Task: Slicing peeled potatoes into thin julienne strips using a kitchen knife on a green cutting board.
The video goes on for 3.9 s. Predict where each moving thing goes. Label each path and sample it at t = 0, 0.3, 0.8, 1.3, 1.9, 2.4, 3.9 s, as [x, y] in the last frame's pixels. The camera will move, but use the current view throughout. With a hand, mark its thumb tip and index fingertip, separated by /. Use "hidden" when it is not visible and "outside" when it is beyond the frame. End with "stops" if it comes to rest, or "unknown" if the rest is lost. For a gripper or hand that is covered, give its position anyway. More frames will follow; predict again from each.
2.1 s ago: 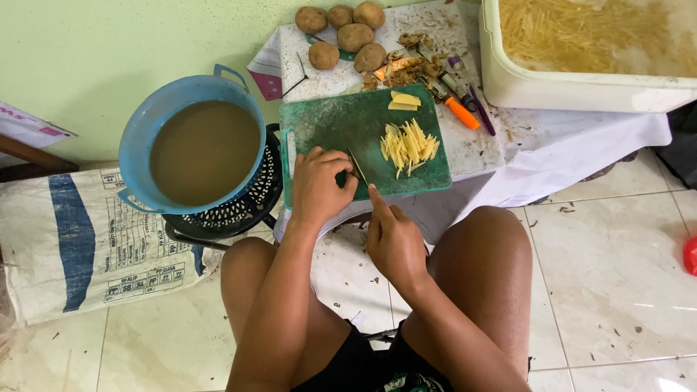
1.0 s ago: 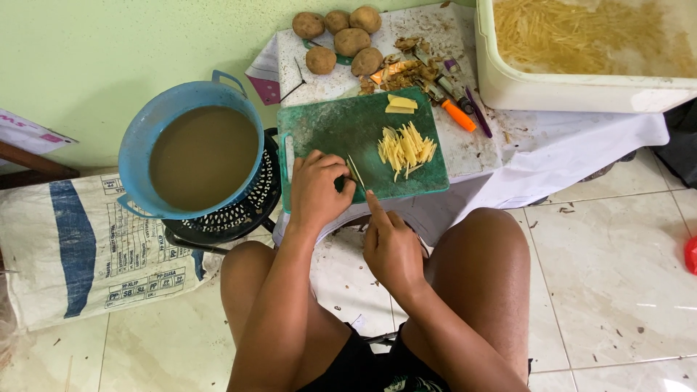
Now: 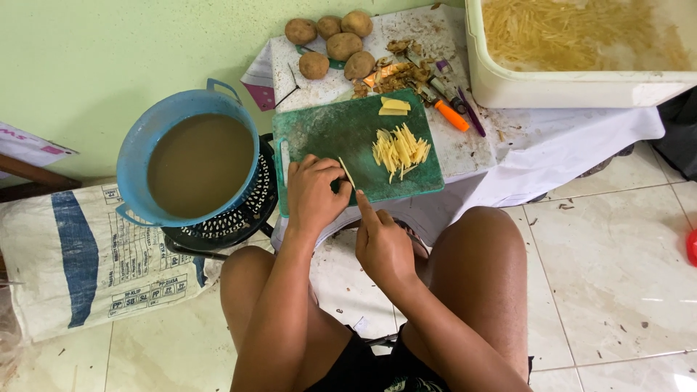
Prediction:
black-handled kitchen knife: [354, 187] [358, 194] [359, 195] [355, 188] [356, 188] [373, 180] [353, 187]
right hand: [367, 223]/[359, 195] [371, 234]/[363, 203] [374, 235]/[365, 205] [370, 225]/[361, 197] [370, 223]/[362, 195] [386, 220]/[379, 189] [368, 225]/[360, 197]

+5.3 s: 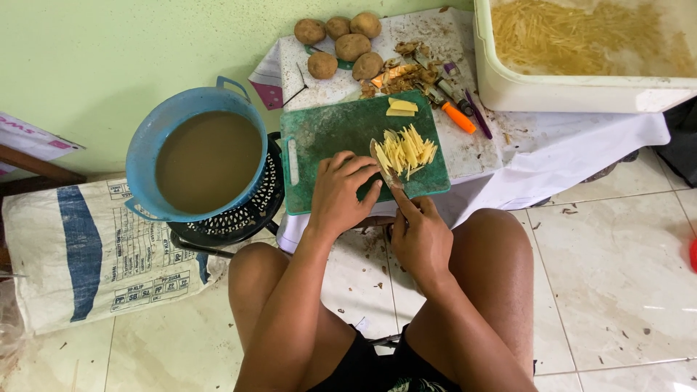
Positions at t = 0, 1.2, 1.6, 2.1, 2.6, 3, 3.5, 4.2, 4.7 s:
black-handled kitchen knife: [390, 177] [435, 171] [442, 172] [443, 171] [442, 170] [444, 172] [442, 170] [378, 193] [380, 191]
peeled potato slice: [402, 107] [402, 107] [406, 107] [407, 109] [404, 109] [402, 108] [357, 111] [348, 177] [357, 177]
left hand: [379, 179]/[378, 172] [371, 158]/[373, 146] [394, 113]/[395, 108] [410, 109]/[404, 106] [401, 118]/[404, 107] [393, 107]/[400, 103] [350, 115]/[361, 107] [349, 184]/[354, 171] [355, 185]/[356, 183]
right hand: [403, 211]/[394, 187] [444, 199]/[442, 178] [451, 197]/[447, 176] [454, 197]/[450, 176] [453, 197]/[449, 175] [453, 197]/[450, 175] [454, 197]/[450, 175] [388, 219]/[383, 193] [393, 220]/[386, 195]

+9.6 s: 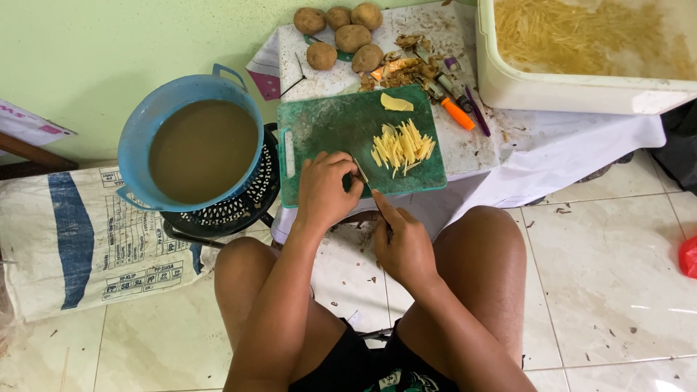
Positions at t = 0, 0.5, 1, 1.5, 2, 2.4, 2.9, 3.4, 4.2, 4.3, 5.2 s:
black-handled kitchen knife: [368, 184] [367, 182] [370, 185] [372, 189] [371, 190] [374, 186] [383, 183] [368, 188] [369, 187] [368, 187] [366, 181]
right hand: [385, 221]/[375, 192] [383, 216]/[373, 188] [386, 222]/[377, 194] [388, 225]/[379, 195] [387, 224]/[377, 195] [390, 221]/[380, 191] [397, 216]/[389, 187] [384, 222]/[374, 193] [384, 223]/[374, 194] [385, 223]/[373, 194] [380, 215]/[373, 189]

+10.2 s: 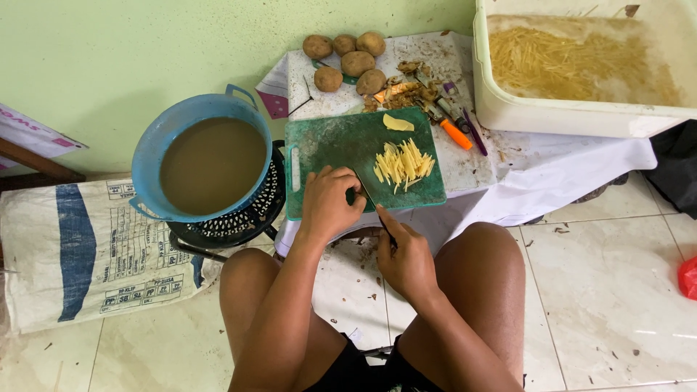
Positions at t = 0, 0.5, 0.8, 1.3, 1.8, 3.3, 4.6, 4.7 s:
black-handled kitchen knife: [372, 201] [373, 201] [371, 199] [374, 196] [382, 190] [372, 197] stops
left hand: [357, 197]/[359, 195] [357, 198]/[358, 195] [358, 198]/[358, 196] [358, 196]/[358, 197] [360, 188]/[365, 183] [355, 195]/[356, 193] stops

